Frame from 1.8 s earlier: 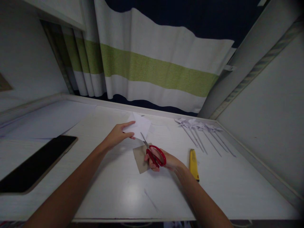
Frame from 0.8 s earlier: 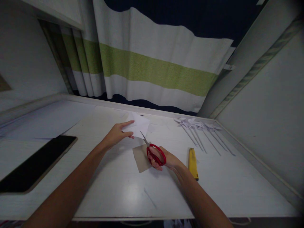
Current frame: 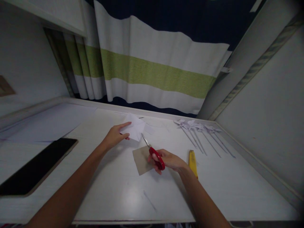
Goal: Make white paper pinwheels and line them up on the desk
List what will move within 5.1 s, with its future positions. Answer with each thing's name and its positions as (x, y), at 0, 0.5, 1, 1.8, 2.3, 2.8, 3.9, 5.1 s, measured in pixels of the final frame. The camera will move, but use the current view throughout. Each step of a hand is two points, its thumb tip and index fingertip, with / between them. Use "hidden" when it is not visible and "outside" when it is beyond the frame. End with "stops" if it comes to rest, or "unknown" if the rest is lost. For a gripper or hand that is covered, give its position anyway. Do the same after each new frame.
red-handled scissors: (152, 153) (161, 139) (162, 142) (159, 140) (157, 147) (156, 156) stops
creased white paper square: (134, 128) (139, 136) (145, 137) (138, 127) (134, 127) (136, 128) (138, 131) (137, 131)
left hand: (130, 134)/(131, 123) (130, 139)/(133, 135) (137, 133)/(138, 131) (135, 134)/(135, 127) (132, 133)/(132, 125) (132, 133)/(133, 128) (135, 135)/(137, 130) (134, 136)/(136, 130)
right hand: (152, 156)/(150, 163) (156, 144)/(158, 140) (157, 143)/(161, 144) (157, 144)/(156, 142) unknown

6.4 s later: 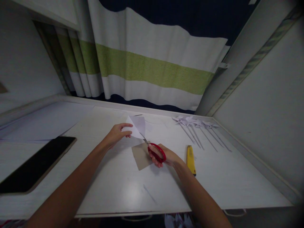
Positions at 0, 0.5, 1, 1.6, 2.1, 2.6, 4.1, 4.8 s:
red-handled scissors: (152, 149) (166, 135) (165, 137) (165, 140) (166, 139) (162, 139) (154, 149) (154, 150)
creased white paper square: (135, 127) (136, 129) (146, 135) (148, 132) (151, 131) (147, 129) (136, 121) (141, 125)
left hand: (132, 133)/(133, 126) (130, 135)/(134, 125) (141, 141)/(144, 129) (141, 136)/(142, 127) (152, 143)/(152, 149) (142, 135)/(137, 141) (134, 128)/(133, 131) (139, 131)/(138, 135)
right hand: (150, 145)/(151, 157) (157, 137)/(161, 139) unknown

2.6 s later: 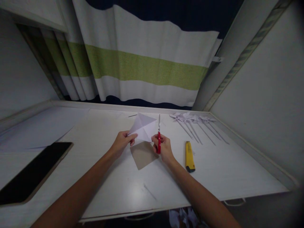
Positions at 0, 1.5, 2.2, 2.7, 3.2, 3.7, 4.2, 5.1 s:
red-handled scissors: (159, 137) (151, 148) (151, 149) (151, 149) (151, 148) stops
creased white paper square: (143, 128) (132, 121) (137, 125) (138, 125) (137, 124) (136, 124) (136, 125) (134, 123)
left hand: (138, 135)/(134, 141) (131, 128)/(129, 132) (136, 131)/(135, 135) (137, 132)/(135, 137) (136, 132)/(135, 136) (137, 131)/(135, 136) (136, 131)/(136, 135) (133, 131)/(133, 135)
right hand: (152, 136)/(154, 140) (154, 145)/(144, 153) (157, 142)/(145, 158) (156, 141)/(147, 159) (155, 140)/(145, 157) (154, 139)/(145, 155) (151, 141)/(146, 154) (150, 142)/(151, 154)

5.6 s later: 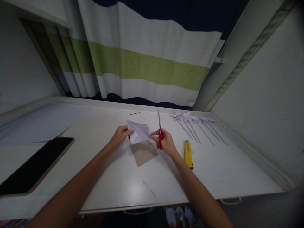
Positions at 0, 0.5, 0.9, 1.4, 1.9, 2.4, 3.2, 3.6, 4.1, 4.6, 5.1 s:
red-handled scissors: (161, 133) (159, 134) (156, 136) (151, 141) (152, 141) (156, 134) (149, 147) stops
creased white paper square: (138, 132) (145, 128) (141, 127) (130, 120) (131, 121) (131, 121) (131, 121) (134, 122) stops
left hand: (133, 132)/(134, 133) (136, 128)/(138, 136) (143, 134)/(142, 144) (130, 128)/(130, 135) (130, 127)/(130, 134) (130, 127)/(130, 134) (130, 127)/(131, 133) (133, 128)/(133, 135) stops
right hand: (152, 136)/(156, 134) (151, 137)/(156, 137) (149, 137)/(152, 138) (151, 144)/(151, 143) (148, 147)/(151, 142) (151, 139)/(155, 133) (148, 142)/(142, 154) (148, 142)/(142, 155) stops

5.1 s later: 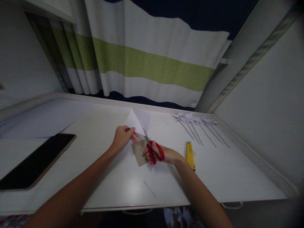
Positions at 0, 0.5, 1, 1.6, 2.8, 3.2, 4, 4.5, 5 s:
red-handled scissors: (152, 148) (152, 146) (152, 145) (152, 145) (153, 142) (149, 146) (145, 148) (163, 131) (170, 135)
creased white paper square: (138, 122) (138, 122) (138, 123) (139, 122) (139, 124) (148, 128) (150, 130) (145, 132) (147, 141)
left hand: (136, 129)/(137, 136) (136, 129)/(137, 136) (136, 129)/(137, 137) (136, 129)/(137, 137) (136, 132)/(136, 139) (144, 136)/(142, 141) (144, 137)/(142, 143) (138, 139)/(135, 143) (141, 141)/(134, 147)
right hand: (152, 140)/(144, 154) (151, 139)/(145, 154) (152, 140)/(146, 153) (150, 141)/(149, 153) (149, 140)/(150, 151) (143, 146)/(139, 149) (141, 151)/(140, 145) (162, 134)/(164, 132) (172, 136)/(171, 136)

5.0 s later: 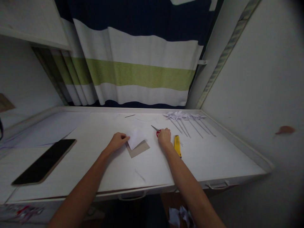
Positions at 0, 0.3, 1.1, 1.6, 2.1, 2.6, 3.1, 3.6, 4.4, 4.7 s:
creased white paper square: (136, 137) (138, 144) (139, 146) (139, 147) (140, 147) (141, 146) (141, 143) (139, 145) stops
left hand: (131, 138)/(125, 143) (133, 142)/(128, 149) (133, 146)/(135, 145) (134, 146)/(137, 143) (134, 148)/(139, 145) (135, 149)/(139, 145) (138, 148)/(140, 144) (137, 149)/(140, 144) stops
right hand: (160, 132)/(160, 132) (143, 136)/(145, 141) (141, 139)/(138, 138) (142, 140)/(139, 141) (141, 140)/(139, 142) (147, 134)/(146, 134) (146, 138)/(146, 139) (141, 143)/(141, 144) stops

